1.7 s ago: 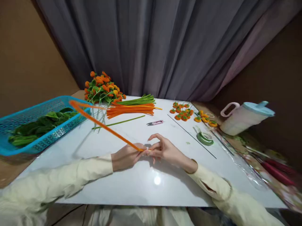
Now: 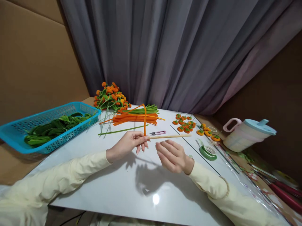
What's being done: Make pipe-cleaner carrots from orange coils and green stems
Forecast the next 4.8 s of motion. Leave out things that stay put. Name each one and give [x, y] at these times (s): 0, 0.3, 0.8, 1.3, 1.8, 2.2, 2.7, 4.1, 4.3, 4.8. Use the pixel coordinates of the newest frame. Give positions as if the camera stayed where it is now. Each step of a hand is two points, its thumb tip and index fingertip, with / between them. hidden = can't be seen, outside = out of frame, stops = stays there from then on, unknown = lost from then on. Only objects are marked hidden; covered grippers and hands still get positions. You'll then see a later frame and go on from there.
orange pipe cleaner: [145, 118] [145, 120] [145, 133] [142, 129] [208, 141] [193, 138] [173, 174] [175, 172] [175, 175] [168, 176]
wooden stick: [169, 136] [173, 137] [171, 143] [160, 131] [165, 145] [169, 157] [163, 148] [157, 146] [154, 148] [147, 147]
left hand: [152, 137]/[149, 144] [150, 134]/[146, 143] [143, 135]/[143, 139] [137, 133]/[144, 130] [138, 130]/[137, 138] [143, 133]/[142, 140] [133, 142]/[146, 141] [134, 136]/[144, 136] [133, 136]/[145, 135] [136, 130]/[139, 136]
right hand: [158, 155]/[153, 157] [151, 129]/[145, 120] [149, 129]/[141, 128] [138, 137]/[143, 149] [153, 133]/[148, 137] [151, 130]/[147, 135] [142, 142]/[141, 145] [141, 141]/[141, 144] [139, 142]/[138, 145] [146, 137]/[148, 140]

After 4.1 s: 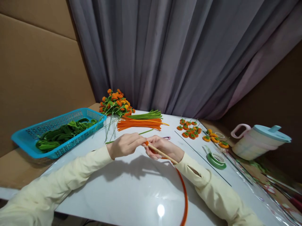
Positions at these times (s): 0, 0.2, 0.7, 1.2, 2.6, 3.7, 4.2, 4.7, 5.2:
orange pipe cleaner: [183, 182] [183, 186] [176, 186] [183, 182] [190, 188] [182, 182] [186, 184] [193, 190] [181, 184]
wooden stick: [163, 154] [161, 156] [153, 154] [166, 134] [155, 141] [169, 140] [163, 132] [161, 134] [160, 136]
left hand: [140, 143]/[150, 143] [139, 143]/[151, 142] [141, 137]/[144, 142] [148, 129]/[144, 134] [146, 133]/[147, 136] [146, 133]/[144, 139] [141, 136]/[148, 131] [141, 138]/[146, 142] [142, 133]/[145, 133]
right hand: [146, 148]/[147, 151] [145, 149]/[144, 152] [152, 143]/[153, 147] [145, 135]/[145, 142] [148, 131]/[151, 140] [147, 136]/[148, 143] [144, 137]/[141, 146] [163, 144]/[157, 147] [144, 135]/[145, 144]

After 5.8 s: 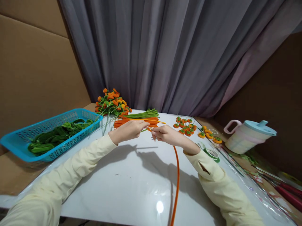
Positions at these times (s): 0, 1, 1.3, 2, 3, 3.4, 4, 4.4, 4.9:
orange pipe cleaner: [178, 174] [177, 175] [198, 175] [177, 171] [166, 143] [153, 128] [151, 129] [171, 148] [177, 173]
wooden stick: [154, 129] [159, 125] [151, 129] [162, 127] [169, 124] [167, 127] [164, 132] [168, 126] [164, 124]
left hand: [139, 128]/[149, 128] [140, 125]/[150, 124] [138, 127]/[146, 130] [146, 120]/[150, 122] [149, 120]/[154, 118] [141, 132]/[152, 130] [150, 126]/[149, 129] [151, 121]/[149, 125] [150, 127]/[154, 123]
right hand: [152, 134]/[156, 140] [147, 131]/[146, 139] [156, 135]/[155, 139] [147, 127]/[146, 134] [150, 124]/[150, 134] [156, 136]/[154, 139] [155, 128]/[157, 137] [153, 123]/[155, 132] [155, 127]/[156, 133]

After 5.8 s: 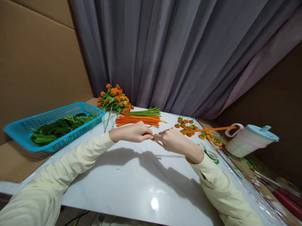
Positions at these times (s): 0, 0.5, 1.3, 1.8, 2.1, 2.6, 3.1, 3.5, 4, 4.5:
orange pipe cleaner: [198, 131] [183, 147] [194, 149] [155, 123] [155, 125] [200, 130] [152, 138] [176, 168] [182, 189] [170, 173]
wooden stick: [159, 144] [175, 139] [170, 115] [168, 118] [166, 122] [165, 131] [165, 142] [179, 138] [170, 140] [162, 139]
left hand: [152, 137]/[150, 142] [156, 132]/[149, 139] [157, 122]/[152, 129] [153, 124]/[151, 130] [152, 127]/[153, 130] [146, 132]/[154, 135] [154, 136]/[149, 143] [161, 136]/[156, 144] [158, 143]/[160, 138] [152, 140]/[153, 141]
right hand: [161, 139]/[157, 141] [158, 132]/[161, 142] [161, 131]/[156, 129] [160, 132]/[155, 133] [161, 132]/[156, 134] [163, 134]/[156, 134] [156, 136]/[155, 142] [162, 138]/[161, 148] [159, 146]/[158, 153] [154, 144]/[152, 152]

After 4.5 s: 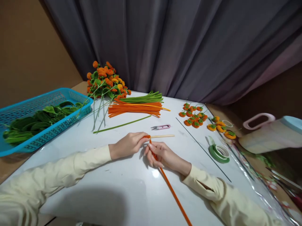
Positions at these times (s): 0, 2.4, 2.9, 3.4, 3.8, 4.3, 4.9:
orange pipe cleaner: [168, 182] [176, 161] [191, 166] [186, 156] [159, 137] [161, 137] [163, 138]
wooden stick: [161, 136] [161, 138] [174, 139] [171, 137] [169, 136] [169, 138] [168, 139]
red-handled pliers: outside outside outside [250, 151] [179, 142] [177, 143] [175, 143]
left hand: [148, 138]/[150, 138] [147, 142]/[149, 141] [161, 138]/[163, 140] [158, 138]/[160, 138] [156, 137]/[157, 139] [155, 138]/[157, 140] [156, 140]/[156, 140]
right hand: [150, 143]/[147, 153] [226, 165]/[213, 143] [294, 195]/[301, 195] [224, 149]/[233, 143] [175, 143]/[177, 138] [173, 144]/[175, 139] [173, 144]/[173, 139]

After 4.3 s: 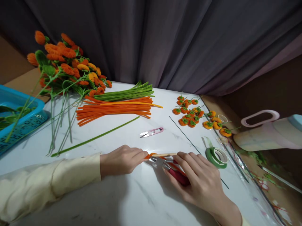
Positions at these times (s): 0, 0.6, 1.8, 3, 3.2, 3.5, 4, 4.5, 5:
orange pipe cleaner: [152, 154] [155, 154] [165, 156] [180, 196] [179, 197] [179, 197] [186, 202] [149, 169] [151, 168]
wooden stick: [163, 155] [162, 156] [159, 160] [163, 185] [163, 187] [164, 188] [166, 186] hidden hidden
red-handled pliers: [175, 170] [172, 170] [173, 169] [177, 170] [178, 170] [179, 170] [181, 170] [176, 177] [174, 177]
left hand: [144, 158]/[147, 158] [146, 160]/[146, 158] [143, 164]/[144, 162] [147, 175]/[145, 176] [147, 176]/[145, 177] [146, 176]/[145, 177] [147, 175]/[145, 175] [144, 169]/[142, 173] [144, 169]/[143, 172]
right hand: [169, 168]/[172, 160] [168, 168]/[169, 160] [167, 170]/[166, 167] [177, 166]/[175, 167] [176, 166]/[175, 169] [177, 168]/[173, 171] [179, 166]/[174, 169] [173, 175]/[171, 167] [171, 174]/[169, 168]

